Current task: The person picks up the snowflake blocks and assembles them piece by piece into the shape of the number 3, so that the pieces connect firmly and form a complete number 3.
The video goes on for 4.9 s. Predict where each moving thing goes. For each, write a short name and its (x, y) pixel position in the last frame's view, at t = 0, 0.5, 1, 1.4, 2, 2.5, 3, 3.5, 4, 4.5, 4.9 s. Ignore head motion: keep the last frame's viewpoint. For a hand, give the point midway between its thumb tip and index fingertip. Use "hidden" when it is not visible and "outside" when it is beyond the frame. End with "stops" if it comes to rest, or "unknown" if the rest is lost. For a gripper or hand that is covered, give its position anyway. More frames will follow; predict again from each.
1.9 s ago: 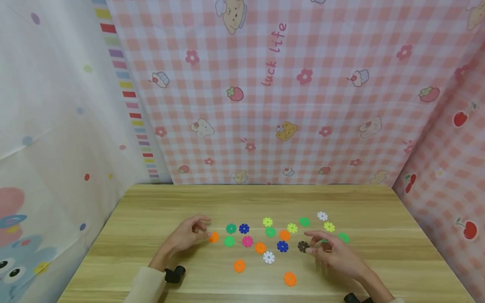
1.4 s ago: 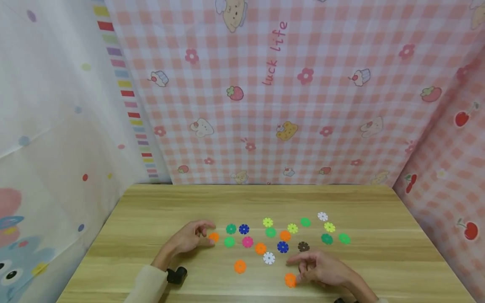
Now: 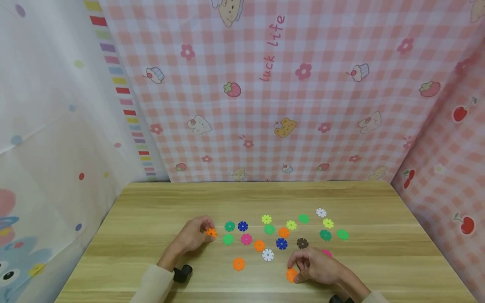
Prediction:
orange snowflake block: (211, 233) (209, 230) (218, 224) (230, 222) (247, 222) (255, 224) (257, 227) (259, 229) (258, 232) (257, 233) (258, 236)
orange snowflake block: (292, 275) (294, 271) (290, 252) (285, 233) (277, 221) (270, 222) (266, 227) (268, 229) (266, 232) (265, 233) (266, 237)
left hand: (214, 231) (212, 226) (218, 221) (230, 219) (246, 218) (253, 220) (255, 222) (257, 224) (256, 227) stops
right hand: (288, 270) (290, 266) (292, 246) (285, 230) (278, 218) (271, 221) (267, 225) (267, 227) (267, 232) stops

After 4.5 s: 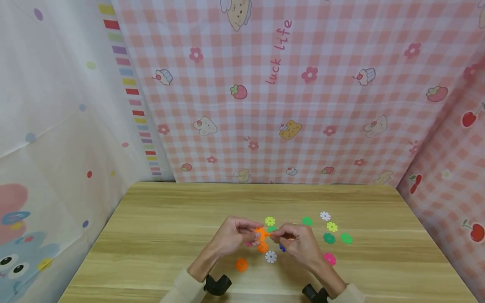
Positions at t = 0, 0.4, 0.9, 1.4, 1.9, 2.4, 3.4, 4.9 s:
orange snowflake block: (261, 234) (262, 237) (256, 234) (236, 227) (232, 228) (232, 227) (236, 221) (251, 225)
orange snowflake block: (269, 235) (270, 238) (264, 236) (242, 224) (237, 223) (238, 222) (244, 220) (260, 223)
orange snowflake block: (242, 265) (242, 265) (242, 265) (242, 265) (242, 265) (242, 265) (262, 244) (269, 221)
left hand: (259, 228) (260, 231) (255, 229) (238, 223) (235, 223) (236, 223) (245, 217) (260, 220)
right hand: (271, 234) (270, 236) (264, 232) (251, 247) (240, 258) (240, 260) (263, 235) (269, 218)

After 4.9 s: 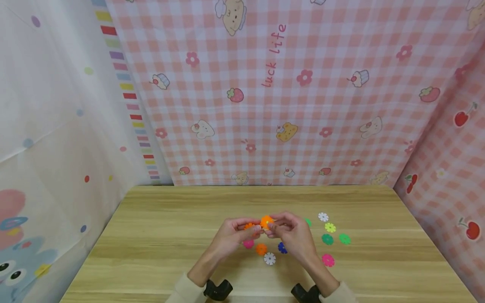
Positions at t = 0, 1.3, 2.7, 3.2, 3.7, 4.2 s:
orange snowflake block: (249, 226) (234, 224) (232, 230) (233, 231) (239, 233) (245, 235)
orange snowflake block: (258, 225) (242, 221) hidden hidden (245, 227) (252, 230)
orange snowflake block: (267, 222) (249, 218) (241, 214) (244, 216) (252, 220) (259, 223)
white snowflake block: (270, 258) (270, 258) (269, 260) (269, 256) (272, 229) (270, 222)
left hand: (258, 222) (245, 214) (239, 209) (241, 211) (249, 215) (254, 218)
right hand: (267, 219) (266, 225) (267, 257) (271, 249) (273, 224) (271, 220)

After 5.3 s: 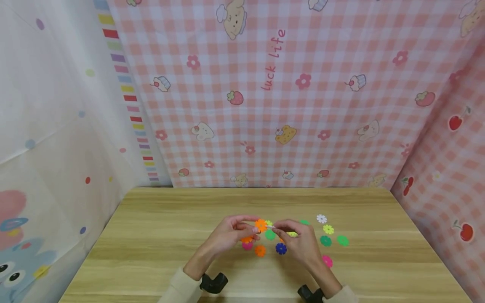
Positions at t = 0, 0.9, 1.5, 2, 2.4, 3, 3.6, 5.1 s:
orange snowflake block: (247, 239) (245, 240) (242, 239) (231, 236) (220, 232) (211, 229) (210, 230) (218, 231)
orange snowflake block: (261, 226) (258, 227) (256, 226) (244, 221) (231, 217) (220, 214) (220, 215) (227, 215)
white snowflake block: (271, 227) (267, 227) (265, 227) (252, 221) (240, 217) (228, 213) (228, 214) (235, 212)
light green snowflake block: (230, 244) (230, 244) (230, 244) (230, 244) (230, 244) (230, 244) (228, 244) (241, 243)
left hand: (257, 222) (254, 223) (252, 221) (240, 217) (228, 212) (219, 210) (218, 211) (226, 211)
right hand: (270, 225) (266, 226) (267, 227) (261, 229) (245, 235) (229, 239) (227, 240) (242, 236)

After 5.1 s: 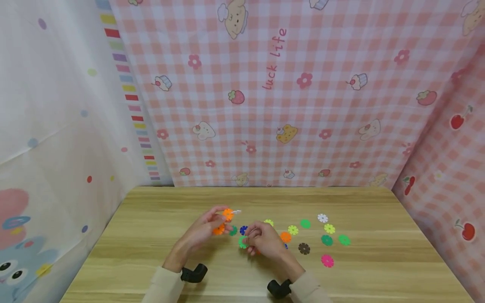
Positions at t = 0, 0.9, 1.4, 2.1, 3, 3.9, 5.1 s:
orange snowflake block: (219, 230) (232, 237) (235, 238) (235, 239) (237, 240) (236, 240) (230, 240)
orange snowflake block: (228, 215) (243, 222) (246, 223) (247, 225) (248, 226) (247, 226) (240, 223)
white snowflake block: (236, 211) (252, 221) (255, 222) (256, 225) (256, 226) (255, 224) (248, 222)
light green snowflake block: (242, 242) (265, 222) (267, 223) (267, 227) (265, 227) (263, 224) (256, 221)
left hand: (227, 210) (243, 217) (246, 219) (247, 220) (247, 220) (247, 219) (241, 219)
right hand: (243, 235) (266, 217) (267, 217) (266, 220) (266, 220) (264, 218) (264, 224)

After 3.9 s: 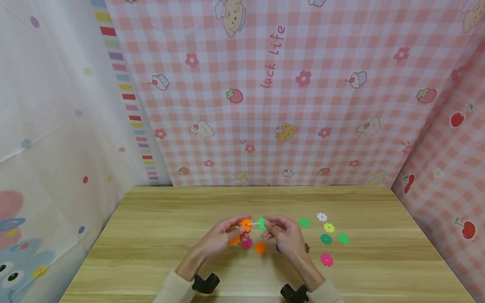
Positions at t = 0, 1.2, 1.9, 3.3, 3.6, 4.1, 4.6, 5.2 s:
orange snowflake block: (235, 240) (229, 240) (227, 240) (224, 241) (226, 241) (232, 244) (237, 248) (240, 253)
orange snowflake block: hidden hidden (230, 232) (226, 233) (227, 233) (233, 235) (238, 240) (242, 244)
orange snowflake block: (246, 226) (239, 223) (234, 223) (228, 222) (226, 220) (234, 227) (240, 232) (244, 236)
white snowflake block: (254, 224) (247, 222) (243, 220) (237, 221) (235, 218) hidden hidden hidden
light green snowflake block: (262, 224) (255, 221) (249, 218) (244, 217) (243, 214) (249, 214) (254, 218) (257, 221)
orange snowflake block: (260, 248) (260, 248) (260, 248) (261, 248) (262, 247) (267, 224) stops
left hand: (246, 219) (240, 219) (237, 220) (240, 214) (239, 210) (245, 210) (251, 213) (254, 218)
right hand: (263, 218) (263, 223) (261, 240) (261, 244) (263, 241) (268, 220) stops

